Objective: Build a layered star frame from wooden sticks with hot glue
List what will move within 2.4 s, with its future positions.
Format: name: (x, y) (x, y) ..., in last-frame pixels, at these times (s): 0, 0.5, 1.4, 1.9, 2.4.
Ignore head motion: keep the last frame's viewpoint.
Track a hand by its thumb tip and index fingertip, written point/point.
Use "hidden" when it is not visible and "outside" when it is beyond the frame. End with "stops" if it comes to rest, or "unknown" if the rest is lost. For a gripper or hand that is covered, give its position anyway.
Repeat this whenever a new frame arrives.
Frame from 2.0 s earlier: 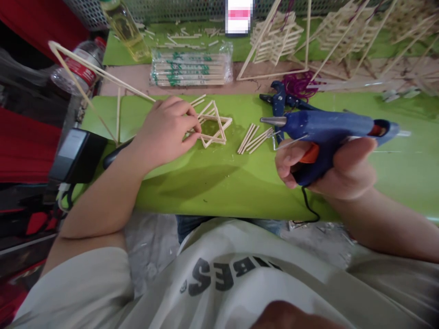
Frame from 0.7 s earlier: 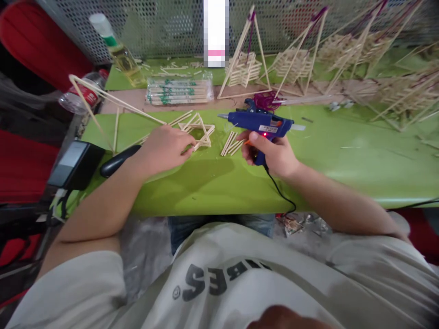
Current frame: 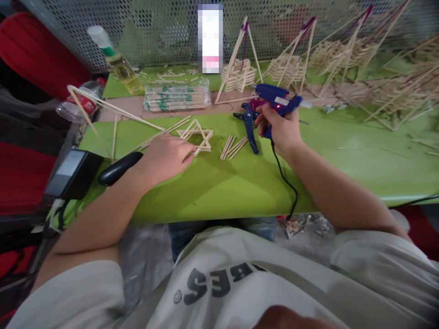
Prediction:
blue hot glue gun: (277, 100) (267, 92) (264, 93) (264, 94) (273, 96)
left hand: (191, 152)/(193, 154) (192, 153)/(193, 154) (193, 153)/(194, 154) (193, 153)/(194, 154) (188, 147)/(189, 142)
right hand: (261, 99)/(258, 110) (253, 91)/(254, 107) (255, 92)/(254, 101) (255, 91)/(254, 100) (267, 98)/(263, 112)

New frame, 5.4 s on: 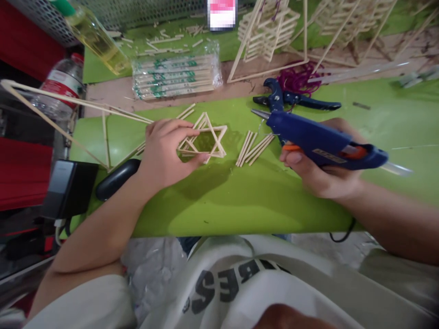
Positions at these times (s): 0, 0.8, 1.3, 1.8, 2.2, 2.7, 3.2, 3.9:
blue hot glue gun: hidden (292, 141) (285, 142) (291, 144) (296, 143) (299, 143) (291, 142) (280, 145)
layered wooden stick star frame: (205, 140) (205, 139) (201, 135) (196, 130) (199, 133) (205, 139) (206, 139) (210, 139)
small wooden stick triangle: (204, 141) (204, 138) (200, 134) (195, 128) (198, 131) (205, 137) (205, 137) (209, 138)
left hand: (211, 155)/(202, 135) (212, 168)/(197, 119) unknown

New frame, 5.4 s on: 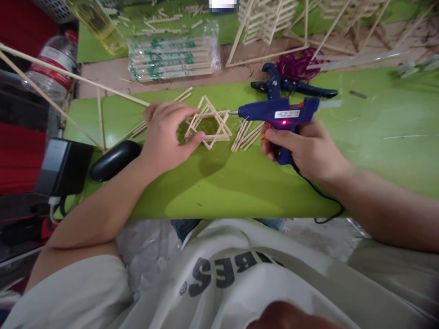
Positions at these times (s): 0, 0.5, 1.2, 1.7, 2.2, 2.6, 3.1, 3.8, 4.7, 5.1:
blue hot glue gun: (283, 114) (301, 98) (318, 82) (313, 89) (294, 122) (303, 125) (324, 118) (307, 122) (315, 120) (314, 122)
left hand: (202, 131)/(196, 112) (200, 131)/(199, 114) (176, 116)/(180, 114) (195, 138)/(200, 141) (193, 145)/(203, 148) (187, 147)/(195, 144) (181, 147)/(191, 143) (212, 149)/(205, 115) (214, 138)/(202, 117) (217, 140)/(203, 116)
right hand: (256, 130)/(265, 138) (276, 111)/(278, 118) (280, 101)/(291, 105) (277, 112)/(286, 112) (264, 141)/(266, 147) (273, 142)/(269, 147) (284, 130)/(280, 147) (273, 135)/(272, 140) (277, 132)/(275, 139) (277, 133)/(275, 140)

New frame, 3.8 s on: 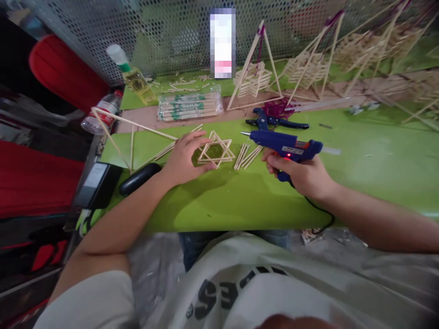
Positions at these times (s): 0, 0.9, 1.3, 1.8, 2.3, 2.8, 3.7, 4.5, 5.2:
blue hot glue gun: (287, 147) (291, 146) (290, 147) (291, 147) (286, 150) (281, 154) (276, 155) (279, 155) (280, 156)
left hand: (220, 167)/(213, 143) (221, 160)/(211, 144) (224, 161)/(212, 143) (223, 160)/(213, 143) (221, 160)/(212, 142) (220, 160)/(212, 143) (217, 160)/(211, 144) (206, 162)/(206, 157) (207, 162)/(205, 162)

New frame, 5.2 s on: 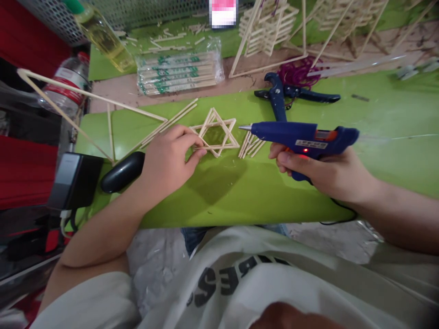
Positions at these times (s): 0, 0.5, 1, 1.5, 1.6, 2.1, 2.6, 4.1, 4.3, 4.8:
blue hot glue gun: (305, 141) (305, 141) (306, 141) (306, 142) (306, 142) (304, 142) (310, 140) (317, 115) (314, 115) (310, 116)
small wooden stick triangle: (215, 134) (214, 134) (215, 134) (215, 134) (215, 134) (214, 134) (216, 125) hidden (214, 127) (211, 133)
left hand: (204, 149)/(201, 149) (204, 150)/(202, 148) (201, 149)/(202, 148) (200, 148)/(202, 148) (201, 148)/(203, 149) (200, 148)/(202, 149) (208, 141)/(202, 139) unknown
right hand: (273, 154)/(275, 158) (273, 154)/(275, 157) (273, 155)/(275, 157) (274, 155)/(275, 158) (273, 155)/(274, 157) (271, 156)/(274, 159) (277, 153)/(277, 157) (284, 135)/(287, 137) (282, 134)/(285, 137) (280, 134)/(283, 136)

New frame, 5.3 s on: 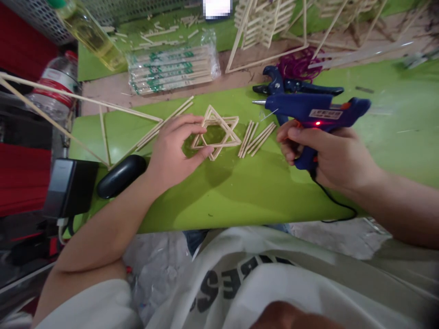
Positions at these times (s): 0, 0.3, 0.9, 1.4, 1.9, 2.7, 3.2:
layered wooden stick star frame: (215, 134) (215, 134) (215, 134) (215, 134) (219, 144) (221, 150) (221, 149)
small wooden stick triangle: (213, 132) (215, 132) (213, 131) (212, 132) (218, 142) (219, 149) (220, 148)
left hand: (213, 147)/(208, 134) (212, 146)/(207, 134) (209, 143)/(208, 146) (204, 151)/(209, 145) (208, 157)/(213, 159) (223, 166)/(218, 138) (224, 161)/(220, 139)

